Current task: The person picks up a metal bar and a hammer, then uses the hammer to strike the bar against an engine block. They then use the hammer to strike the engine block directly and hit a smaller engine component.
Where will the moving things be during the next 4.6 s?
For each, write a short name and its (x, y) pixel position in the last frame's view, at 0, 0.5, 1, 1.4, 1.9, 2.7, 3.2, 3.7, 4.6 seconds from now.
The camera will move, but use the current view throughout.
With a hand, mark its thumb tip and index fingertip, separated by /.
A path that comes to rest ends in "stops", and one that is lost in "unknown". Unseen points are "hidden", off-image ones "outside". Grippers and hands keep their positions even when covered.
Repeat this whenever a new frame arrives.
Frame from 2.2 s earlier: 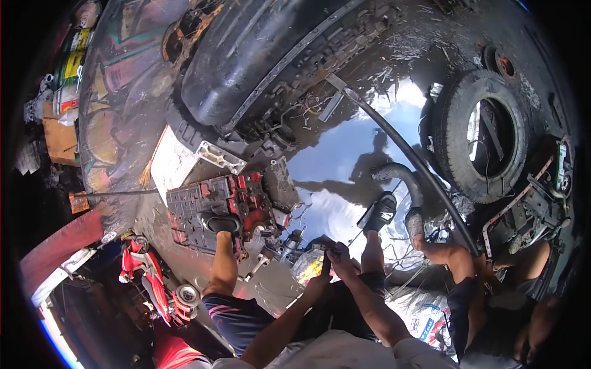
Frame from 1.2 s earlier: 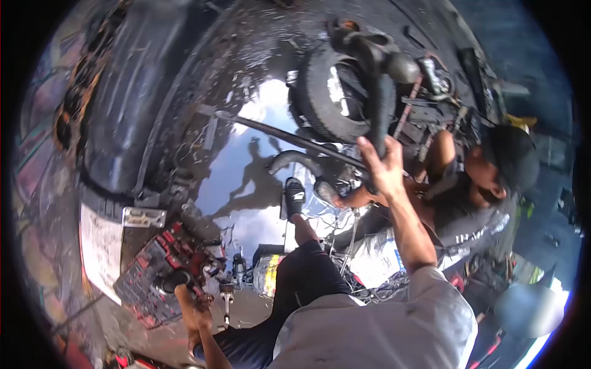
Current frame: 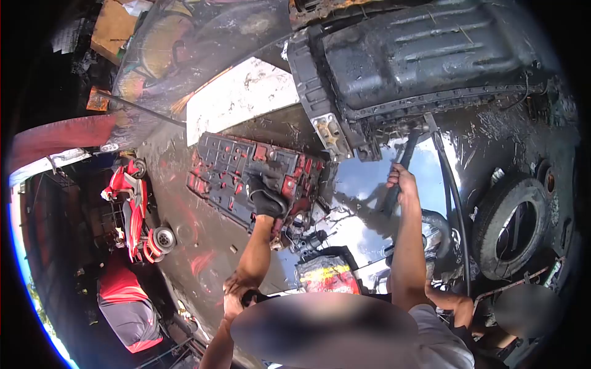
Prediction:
ball-peen hammer with black handle: (403, 164) (407, 168) (410, 170) (523, 272) (407, 221) (407, 200) (457, 199) (518, 247) (436, 189)
small dark metal socket: (249, 298) (237, 283) (242, 284) (246, 285) (252, 292) (251, 290) (248, 288) stops
left hand: (256, 297)/(256, 287) (244, 284)/(242, 276) (258, 297)/(256, 288) (253, 288)/(251, 278) (259, 294)/(255, 286) (258, 293)/(256, 284) (256, 290)/(254, 280) (252, 284)/(248, 275) (253, 289)/(252, 280)

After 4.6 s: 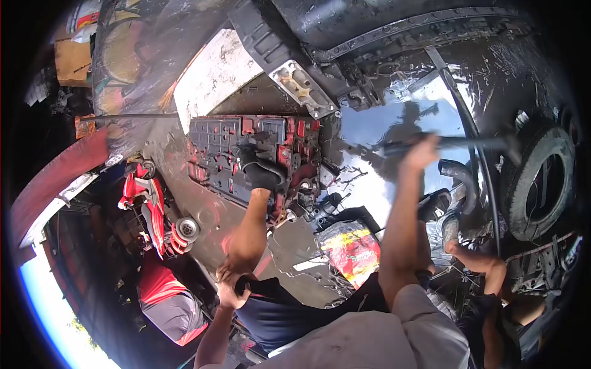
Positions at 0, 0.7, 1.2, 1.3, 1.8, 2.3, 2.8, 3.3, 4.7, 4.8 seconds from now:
ball-peen hammer with black handle: (457, 143) (396, 140) hidden (553, 186) (478, 219) (517, 232) outside outside outside outside
small dark metal socket: (241, 286) (242, 286) (250, 289) (254, 286) (254, 290) (216, 276) (122, 182) (96, 99) hidden hidden
left hand: (249, 287)/(247, 277) (250, 287)/(247, 278) (256, 289)/(254, 278) (261, 288)/(259, 276) (263, 294)/(259, 281) (222, 280)/(216, 263) (124, 179)/(123, 173) (97, 98)/(97, 89) unknown
right hand: (451, 122)/(443, 132) (425, 127)/(417, 135) unknown

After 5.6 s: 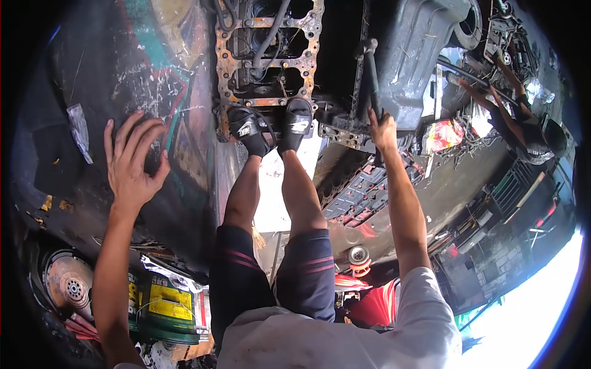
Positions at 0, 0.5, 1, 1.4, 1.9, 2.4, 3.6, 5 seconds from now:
ball-peen hammer with black handle: (375, 92) (356, 123) (363, 134) (351, 181) (355, 190) (358, 173) (362, 132) (447, 72)
right hand: (369, 109)/(376, 116) (358, 141)/(367, 145) (362, 152)/(370, 157) (350, 194)/(355, 198) (353, 207)/(358, 212) (354, 188)/(359, 193) (359, 158)/(365, 157) (439, 112)/(431, 124)

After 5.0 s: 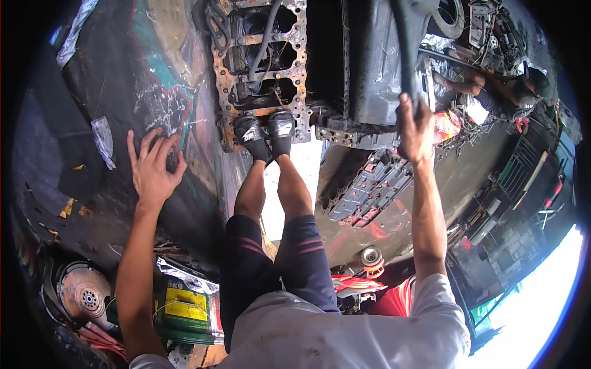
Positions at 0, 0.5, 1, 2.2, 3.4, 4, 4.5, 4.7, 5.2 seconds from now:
ball-peen hammer with black handle: (406, 60) (386, 120) (450, 48) (381, 146) (454, 72) (417, 69) (352, 138) (362, 118) (468, 56)
left hand: (175, 153)/(176, 138) (176, 149)/(176, 132) (175, 152)/(176, 136) (174, 154)/(173, 131) (177, 156)/(180, 135) (177, 158)/(178, 141) (176, 158)/(173, 157) (176, 157)/(176, 156) (181, 155)/(183, 145)
right hand: (403, 95)/(401, 109) (377, 138)/(378, 141) (451, 48)/(438, 68) (377, 164)/(384, 165) (451, 55)/(436, 66) (414, 95)/(409, 119) (363, 147)/(371, 152) (362, 131)/(369, 142) (420, 73)/(423, 79)

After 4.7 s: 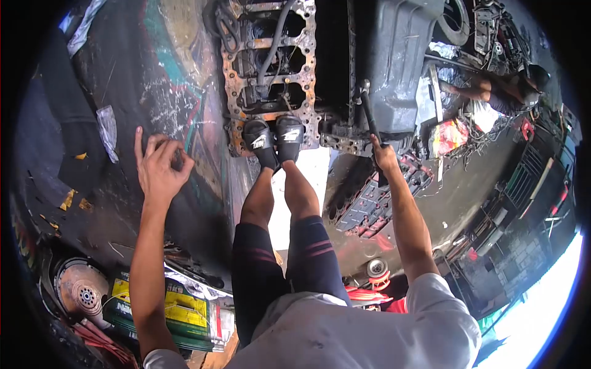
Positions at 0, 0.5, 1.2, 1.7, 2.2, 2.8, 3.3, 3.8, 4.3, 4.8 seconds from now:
ball-peen hammer with black handle: (371, 122) (475, 54) (405, 131) (372, 162) (384, 204) (531, 128) (457, 123) (432, 135) (537, 126) (418, 139)
small dark metal socket: (178, 160) (180, 159) (179, 159) (180, 159) (194, 137) stops
left hand: (180, 151)/(180, 149) (186, 149)/(188, 139) (181, 152)/(186, 134) (181, 154)/(183, 138) (198, 138)/(197, 113) (200, 136)/(198, 117) (196, 134)/(192, 116) (196, 129)/(196, 114) (199, 133)/(196, 118) (194, 131)/(192, 114)
right hand: (372, 134)/(379, 146) (429, 72)/(432, 79) (458, 31)/(461, 38) (368, 183)/(374, 194) (373, 217)/(372, 228) (520, 132)/(519, 133) (453, 139)/(450, 153) (434, 144)/(437, 148) (528, 120)/(522, 128) (409, 156)/(418, 157)

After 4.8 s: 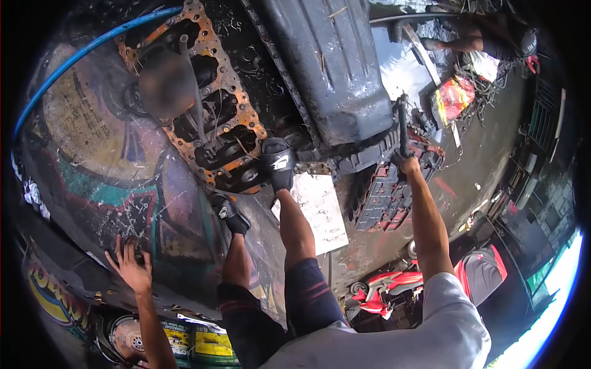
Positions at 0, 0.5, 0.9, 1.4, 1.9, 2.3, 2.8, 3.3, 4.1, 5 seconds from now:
ball-peen hammer with black handle: (404, 132) (402, 137) (401, 142) (364, 248) (311, 294) (327, 277) (353, 254) (355, 253) (299, 292) (311, 311)
small dark metal socket: (140, 256) (142, 256) (140, 256) (145, 270) (170, 271) (213, 285) (159, 278) (146, 273) (127, 265) (133, 250)
left hand: (140, 253)/(133, 240) (142, 254)/(136, 242) (140, 252)/(134, 242) (151, 272)/(140, 259) (184, 277)/(175, 259) (232, 283)/(225, 263) (168, 282)/(158, 266) (140, 260)/(134, 243) (130, 261)/(125, 249) (144, 257)/(138, 243)
right hand: (397, 157)/(409, 153) (522, 63)/(522, 71) (394, 163)/(404, 165) (357, 267)/(356, 278) (303, 304)/(300, 307) (318, 291)/(314, 300) (347, 272)/(345, 277) (353, 277)/(354, 279) (290, 324)/(283, 320) (299, 320)/(289, 321)

